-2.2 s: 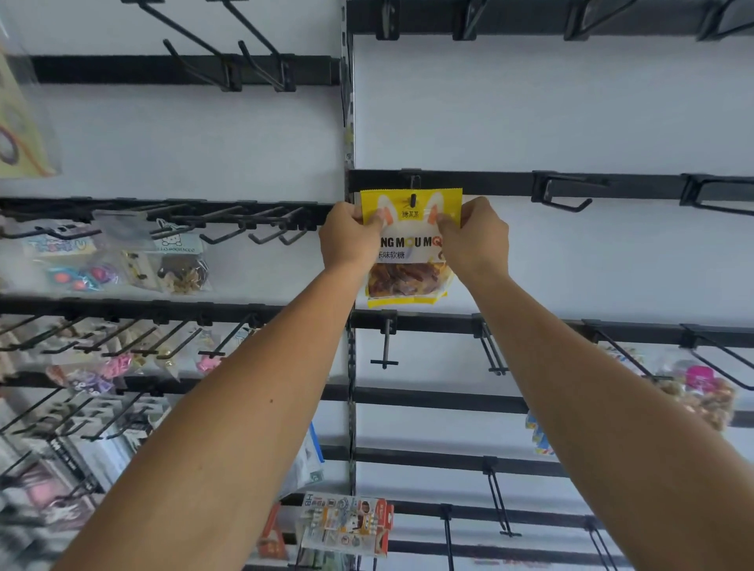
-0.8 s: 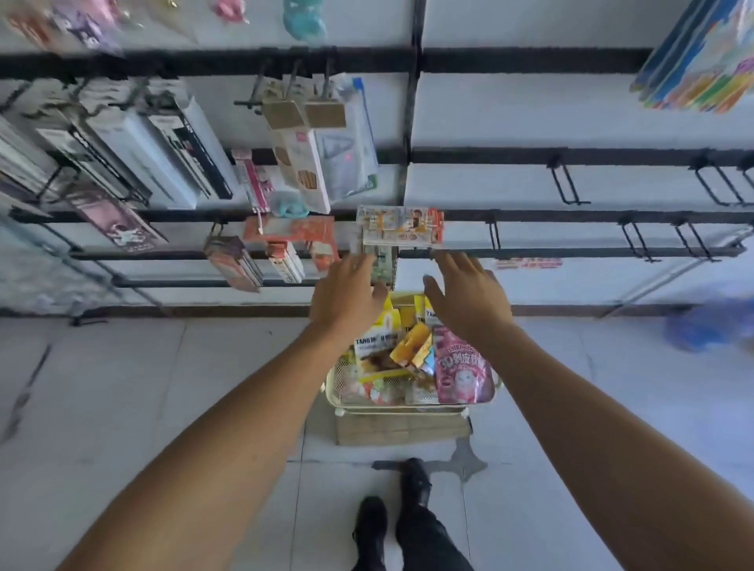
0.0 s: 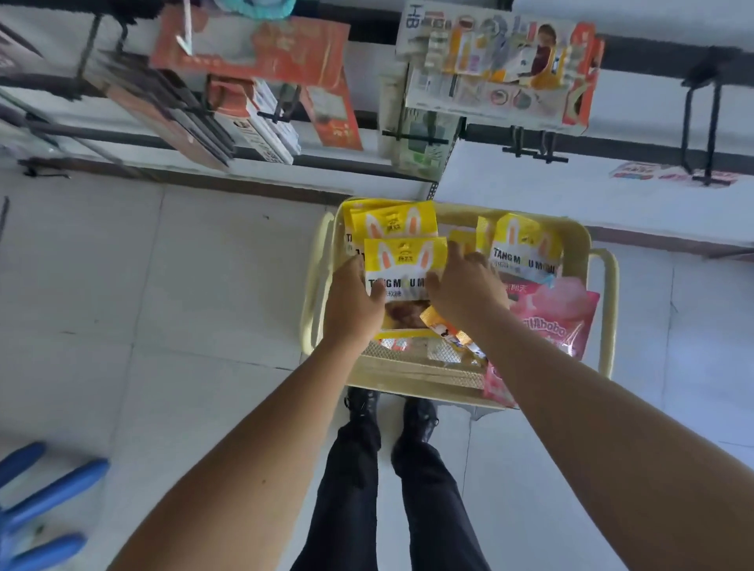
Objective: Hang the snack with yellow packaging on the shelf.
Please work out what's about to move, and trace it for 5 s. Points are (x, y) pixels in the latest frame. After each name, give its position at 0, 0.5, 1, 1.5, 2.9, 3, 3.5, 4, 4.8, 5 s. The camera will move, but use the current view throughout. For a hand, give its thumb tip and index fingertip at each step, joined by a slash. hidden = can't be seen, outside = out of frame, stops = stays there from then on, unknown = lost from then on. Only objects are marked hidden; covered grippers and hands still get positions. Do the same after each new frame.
left hand: (378, 279)/(365, 265) (384, 265)/(371, 265) (383, 230)/(383, 247) unknown
right hand: (435, 270)/(455, 241) (419, 258)/(440, 247) (439, 229)/(468, 256) unknown

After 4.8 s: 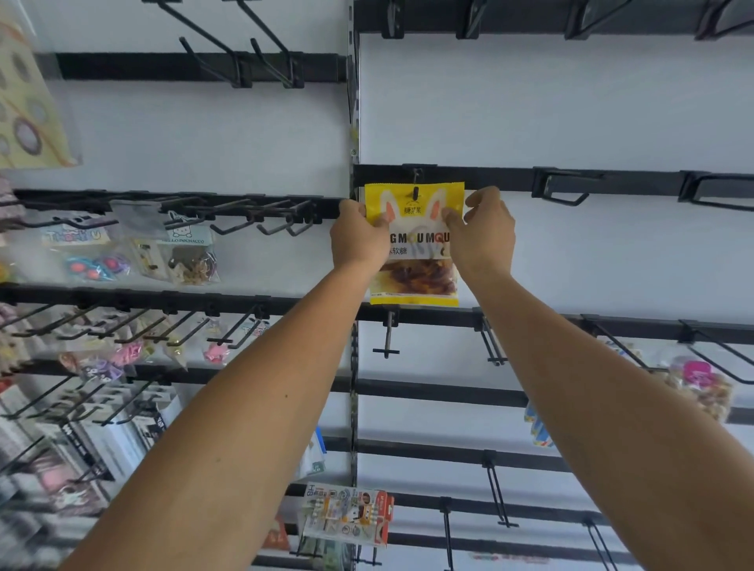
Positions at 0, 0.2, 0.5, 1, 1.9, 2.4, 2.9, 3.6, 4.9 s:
yellow Tang Mou Mou candy bag: outside outside outside outside outside outside outside outside (436, 386)
left hand: (381, 209)/(365, 211) (376, 222)/(361, 206) (390, 250)/(375, 224) (307, 420)/(307, 389) outside outside outside (299, 524)/(302, 535) (425, 296)/(427, 310)
right hand: (452, 207)/(468, 202) (454, 215)/(467, 209) (455, 229)/(458, 220) (348, 416)/(355, 387) outside outside outside (317, 527)/(312, 540) (461, 314)/(445, 322)

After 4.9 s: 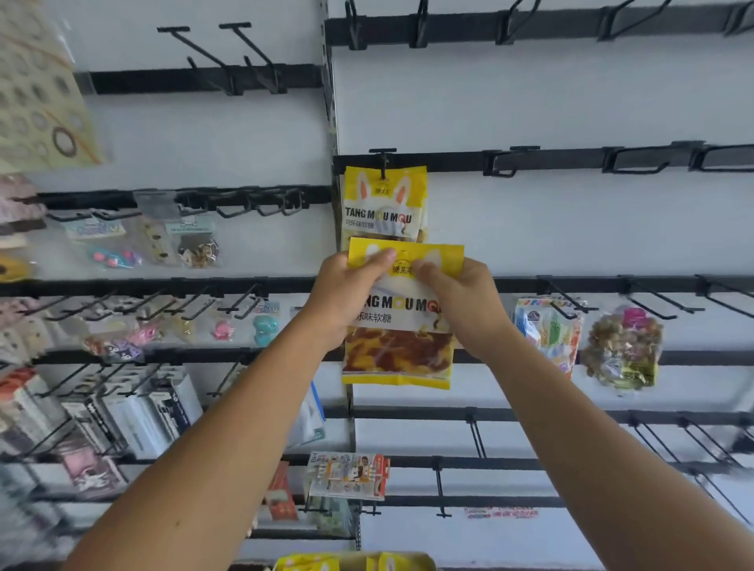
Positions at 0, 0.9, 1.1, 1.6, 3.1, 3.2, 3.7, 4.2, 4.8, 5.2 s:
yellow Tang Mou Mou candy bag: (402, 313) (384, 224) (386, 225) (386, 228) (386, 223) (387, 223) (385, 223) (385, 234) stops
left hand: (392, 250)/(394, 261) (366, 164)/(371, 178) (368, 164)/(374, 179) (366, 168)/(371, 184) (356, 220)/(356, 225) (360, 222)/(359, 227) (362, 239)/(358, 237) (366, 264)/(352, 241) (305, 451)/(304, 417) outside/(280, 546)
right hand: (419, 260)/(408, 268) (401, 165)/(401, 184) (403, 167)/(400, 186) (403, 173)/(401, 189) (401, 215)/(416, 210) (405, 216)/(417, 212) (408, 233)/(423, 216) (411, 262)/(421, 234) (335, 447)/(342, 414) outside/(338, 552)

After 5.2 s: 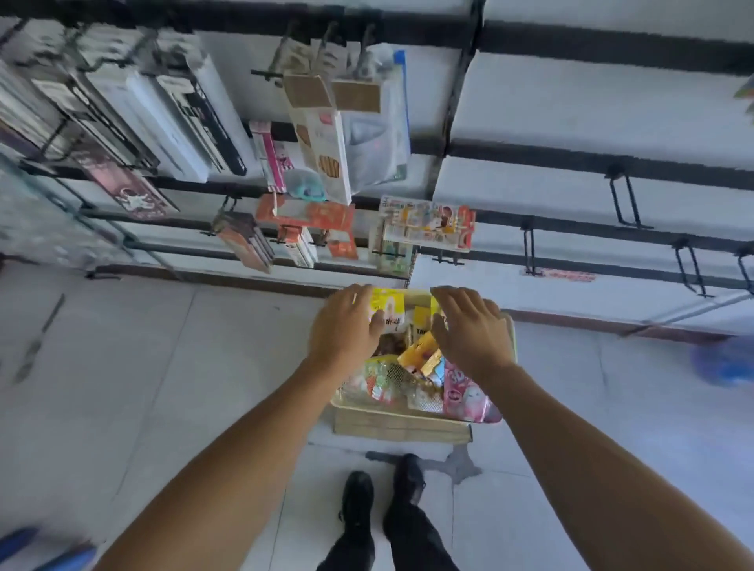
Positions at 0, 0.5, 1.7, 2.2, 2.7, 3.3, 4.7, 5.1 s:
yellow Tang Mou Mou candy bag: (388, 321) (379, 321) (405, 322) (733, 314) hidden hidden outside hidden
left hand: (380, 310)/(369, 285) (368, 325)/(358, 314) (390, 297)/(388, 315) outside/(723, 246) unknown
right hand: (438, 320)/(436, 297) (397, 322)/(405, 300) (430, 309)/(430, 321) outside unknown

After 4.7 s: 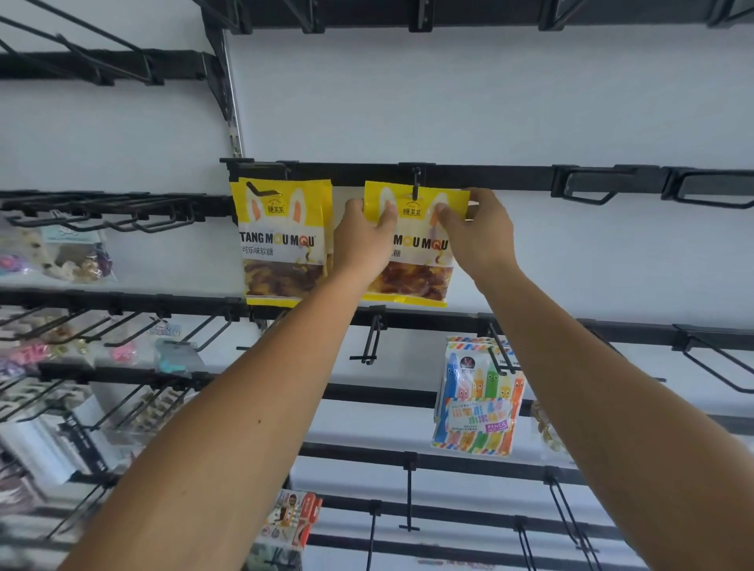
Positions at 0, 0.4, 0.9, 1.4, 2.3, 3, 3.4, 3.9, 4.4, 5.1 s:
yellow Tang Mou Mou candy bag: outside outside outside outside outside outside outside outside (329, 487) (406, 286)
left hand: (392, 198)/(373, 203) (384, 266)/(362, 218) (238, 471)/(245, 429) outside outside outside (151, 530)/(148, 564) (174, 466)/(183, 491) (341, 358)/(342, 373) (401, 203)/(388, 229)
right hand: (444, 200)/(460, 190) (416, 277)/(435, 237) (268, 467)/(289, 418) outside/(224, 567) outside outside (189, 537)/(183, 566) (219, 469)/(214, 513) (393, 357)/(394, 405) (443, 206)/(446, 237)

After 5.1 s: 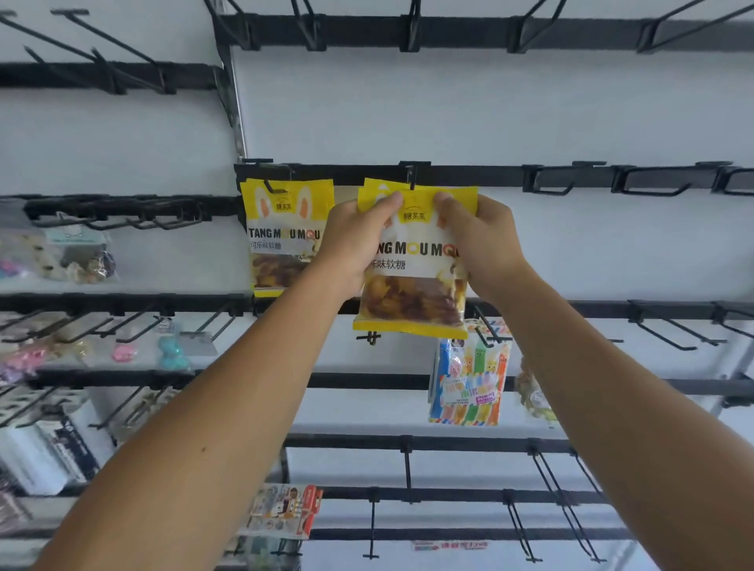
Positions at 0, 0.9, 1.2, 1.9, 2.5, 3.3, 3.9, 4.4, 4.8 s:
yellow Tang Mou Mou candy bag: (415, 260) (417, 243) (411, 242) (410, 235) (400, 247) hidden hidden hidden hidden
left hand: (404, 194)/(394, 216) (402, 187)/(397, 199) (397, 187)/(398, 207) (377, 220)/(355, 185) (335, 433)/(326, 408) outside outside outside outside
right hand: (439, 196)/(443, 221) (436, 184)/(436, 202) (432, 189)/(432, 213) (439, 223)/(458, 200) (368, 423)/(367, 393) outside outside outside outside

